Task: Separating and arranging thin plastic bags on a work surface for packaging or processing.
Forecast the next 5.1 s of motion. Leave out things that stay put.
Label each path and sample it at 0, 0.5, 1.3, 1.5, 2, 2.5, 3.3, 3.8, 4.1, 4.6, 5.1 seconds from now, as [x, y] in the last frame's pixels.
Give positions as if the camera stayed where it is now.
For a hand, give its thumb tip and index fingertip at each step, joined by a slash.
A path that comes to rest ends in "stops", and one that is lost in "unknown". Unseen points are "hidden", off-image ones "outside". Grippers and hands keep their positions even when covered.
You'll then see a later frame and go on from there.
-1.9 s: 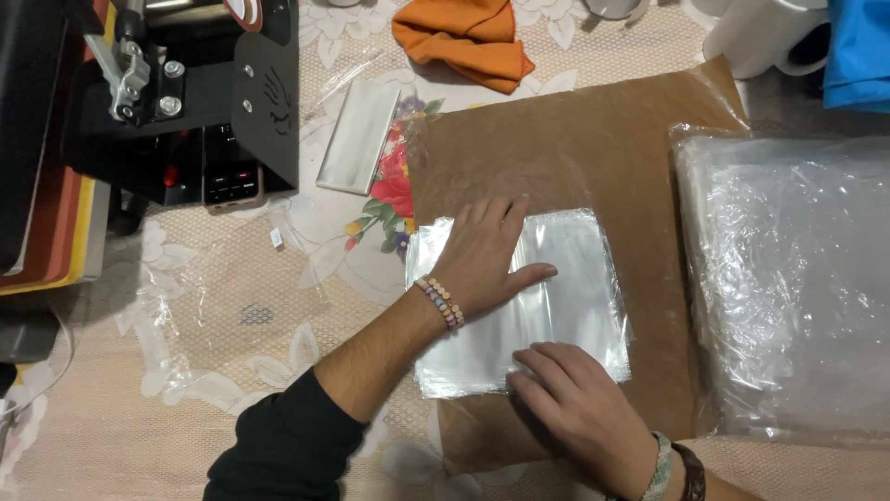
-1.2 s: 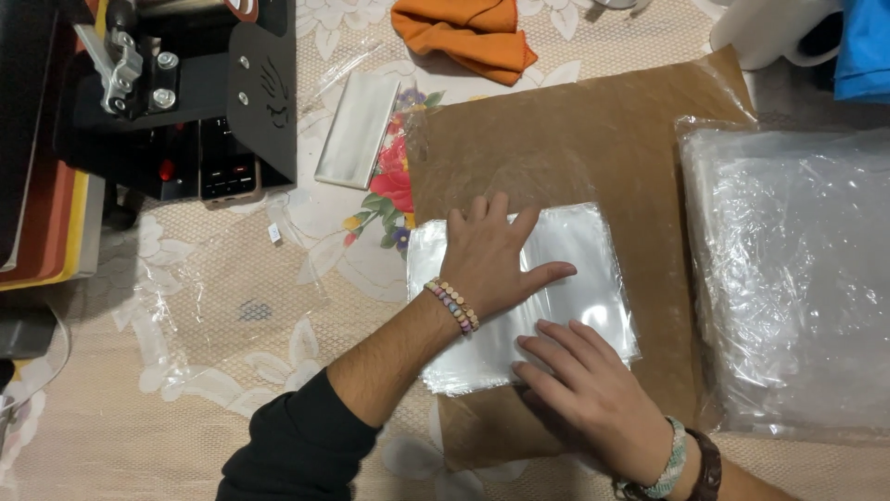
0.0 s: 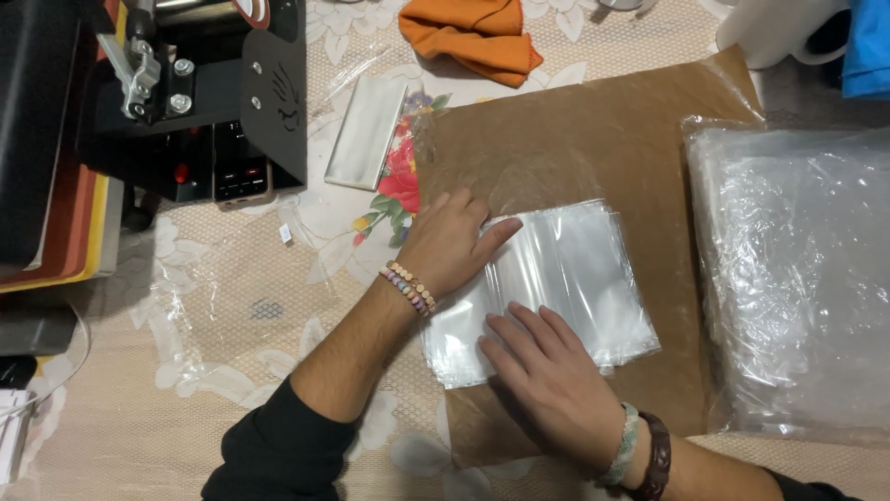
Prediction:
wide stack of clear plastic bags: [534, 292] [533, 287] [526, 289] [525, 289] [522, 291] [530, 287] [481, 301] [467, 306] [484, 302] [511, 277] [537, 302]
left hand: [515, 223]/[480, 231] [565, 268]/[563, 220] [560, 275]/[524, 203] [553, 262]/[519, 198] [535, 243]/[510, 193] [546, 269]/[527, 200] [458, 205]/[459, 189] [398, 295]/[395, 271] [432, 309]/[404, 272] [480, 319]/[416, 208] [525, 322]/[499, 263]
right hand: [510, 365]/[486, 342] [505, 369]/[476, 341] [593, 353]/[582, 365] [562, 352]/[560, 322] [553, 320]/[587, 275] [515, 355]/[529, 361] [530, 354]/[492, 309] [489, 422]/[497, 303] [528, 301]/[513, 283] [520, 318]/[517, 293] [518, 334]/[530, 285]

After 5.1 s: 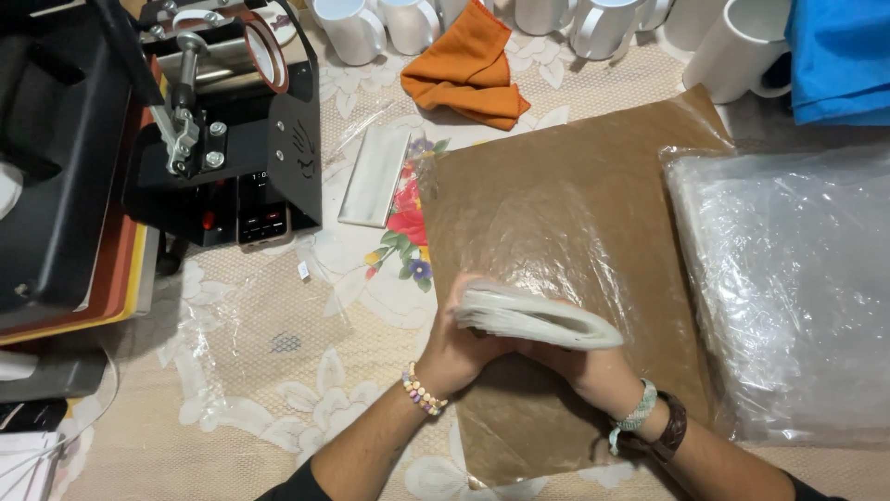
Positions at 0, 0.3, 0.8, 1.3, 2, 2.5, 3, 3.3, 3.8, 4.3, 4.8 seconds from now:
wide stack of clear plastic bags: [537, 317] [543, 318] [536, 325] [539, 332] [548, 296] [521, 291] [503, 255] [542, 270] [554, 270] [550, 273] [722, 256]
clear packaging bag with small white label: [264, 327] [264, 327] [264, 327] [264, 327] [264, 327] [264, 327] [264, 327] [264, 327] [264, 327] [288, 319] [433, 235]
left hand: [526, 336]/[499, 283] [522, 334]/[512, 297] [516, 340]/[520, 309] [527, 342]/[525, 313] [533, 334]/[528, 320] [517, 274]/[514, 270] [505, 267]/[494, 252] [457, 374]/[444, 334] [229, 359]/[184, 362] [209, 347]/[209, 343] [486, 341]/[481, 336]
right hand: [521, 348]/[529, 302] [523, 343]/[539, 284] [604, 350]/[593, 323] [619, 346]/[596, 334] [579, 332]/[614, 240] [542, 291]/[534, 282] [543, 285]/[536, 257] [578, 329]/[571, 295] [582, 290]/[574, 287] [581, 292]/[563, 278] [757, 307]/[714, 323]

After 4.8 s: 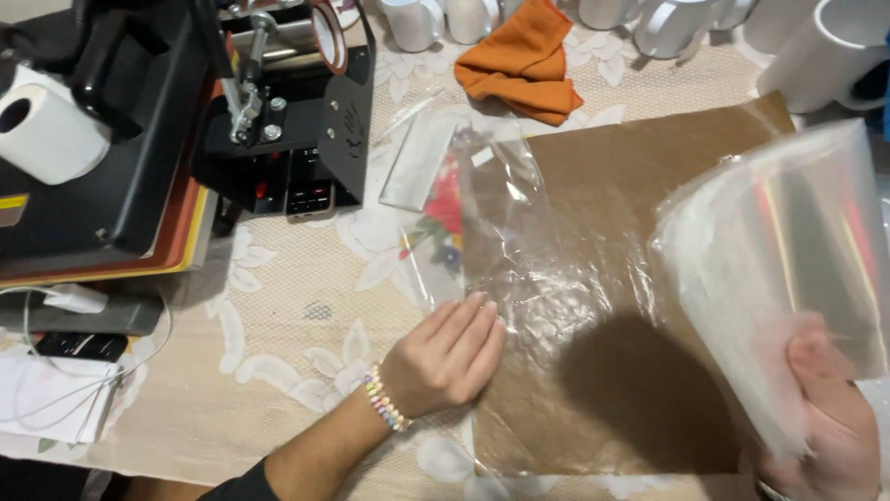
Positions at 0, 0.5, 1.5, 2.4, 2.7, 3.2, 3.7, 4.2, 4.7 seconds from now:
wide stack of clear plastic bags: [772, 278] [647, 424] [515, 402] [508, 409] [511, 409] [512, 407] [510, 407] [515, 403] [515, 397]
clear packaging bag with small white label: [466, 223] [514, 241] [531, 292] [535, 304] [533, 304] [537, 308] [537, 310] [536, 308] [517, 290]
left hand: [505, 332]/[501, 327] [514, 291]/[517, 281] [537, 302]/[527, 302] [560, 330]/[538, 334] [559, 329]/[532, 334] [561, 333]/[535, 339] [560, 336]/[536, 341] [563, 339]/[534, 342] [530, 311]/[504, 314]
right hand: [806, 338]/[753, 348] [697, 440]/[687, 419] [578, 406]/[552, 304] [566, 415]/[523, 361] [575, 414]/[535, 365] [578, 414]/[541, 375] [589, 415]/[525, 366] [562, 416]/[535, 378] [587, 422]/[548, 376]

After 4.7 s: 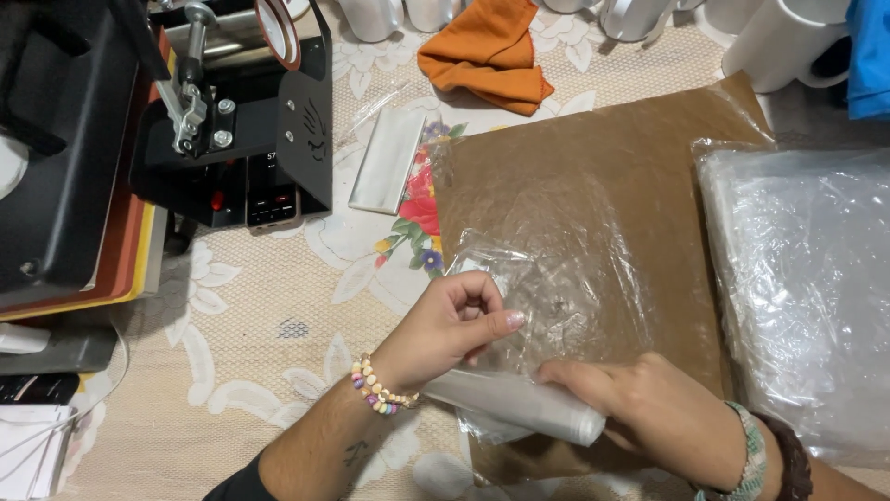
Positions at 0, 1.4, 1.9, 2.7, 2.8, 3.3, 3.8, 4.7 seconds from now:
wide stack of clear plastic bags: [512, 406] [575, 418] [647, 429] [621, 360] [624, 352] [593, 335] [567, 310] [528, 286]
clear packaging bag with small white label: [508, 299] [476, 279] [462, 266] [477, 259] [477, 259] [482, 252] [500, 267] [524, 287]
left hand: [522, 320]/[496, 324] [488, 340]/[513, 334] [475, 336]/[521, 294] [488, 350]/[534, 303] [491, 349]/[535, 304] [483, 360]/[543, 297] [541, 376]/[582, 325] [569, 395]/[615, 323]
right hand: [586, 425]/[544, 383] [597, 387]/[560, 342] [674, 405]/[683, 436] [658, 360]/[640, 370] [656, 355]/[639, 365] [618, 358]/[633, 323] [598, 330]/[598, 303] [581, 329]/[569, 325]

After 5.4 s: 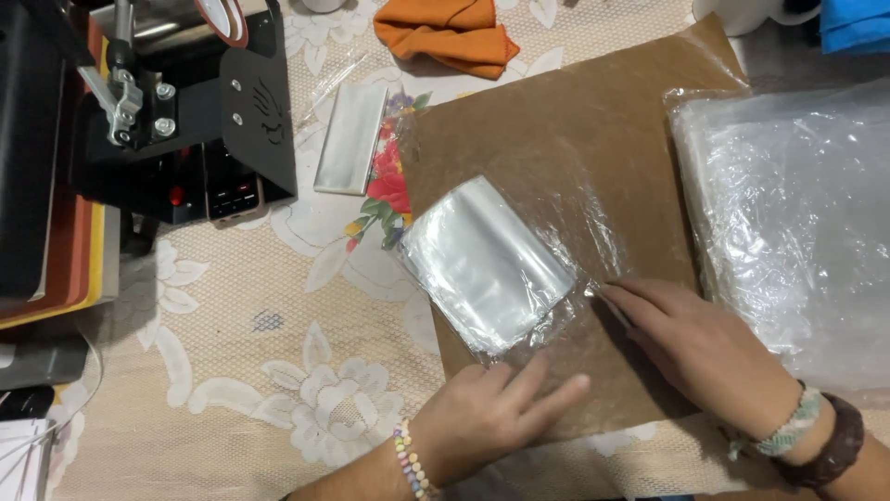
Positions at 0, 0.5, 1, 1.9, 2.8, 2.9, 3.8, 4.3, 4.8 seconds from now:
wide stack of clear plastic bags: [489, 264] [482, 267] [479, 265] [495, 367] [483, 356] [481, 355] [470, 349] [484, 365] [492, 374]
clear packaging bag with small white label: [496, 271] [489, 274] [487, 271] [496, 356] [488, 350] [486, 350] [480, 352] [491, 367] [499, 375]
left hand: [539, 395]/[580, 380] [498, 383]/[495, 360] [475, 356]/[482, 346] [430, 287]/[427, 265] [447, 275]/[448, 260] [442, 271]/[444, 262] [441, 314]/[437, 304] [447, 318]/[454, 306] [467, 335]/[453, 306]
right hand: [634, 334]/[604, 286] [604, 297]/[576, 282] [598, 305]/[570, 283] [531, 272]/[546, 236] [491, 257]/[490, 247] [495, 261]/[494, 250] [507, 308]/[497, 295] [508, 321]/[496, 294] [532, 330]/[501, 311]

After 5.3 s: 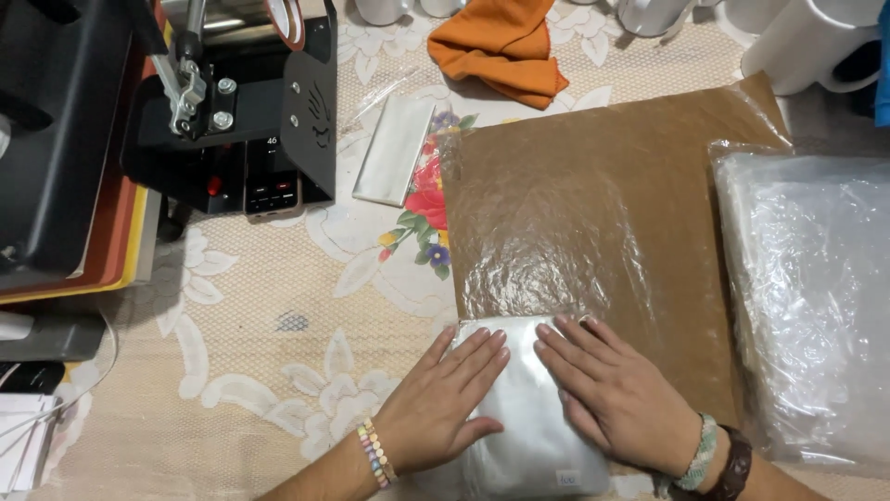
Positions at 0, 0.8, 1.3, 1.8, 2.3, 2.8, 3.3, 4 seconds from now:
wide stack of clear plastic bags: [531, 404] [534, 415] outside hidden hidden hidden hidden hidden
clear packaging bag with small white label: [531, 404] [535, 413] outside hidden hidden hidden hidden hidden
small narrow stack of clear bags: [394, 150] [394, 150] [394, 150] [394, 150] [391, 149] [379, 134] [503, 228] [542, 314]
left hand: [506, 426]/[508, 353] [474, 331]/[485, 336] [447, 263]/[448, 241] [435, 262]/[442, 252] [413, 245]/[372, 197] [422, 249]/[381, 195] [416, 243]/[419, 218] [566, 307]/[541, 259]
right hand: [560, 396]/[532, 348] [528, 353]/[521, 316] outside unknown

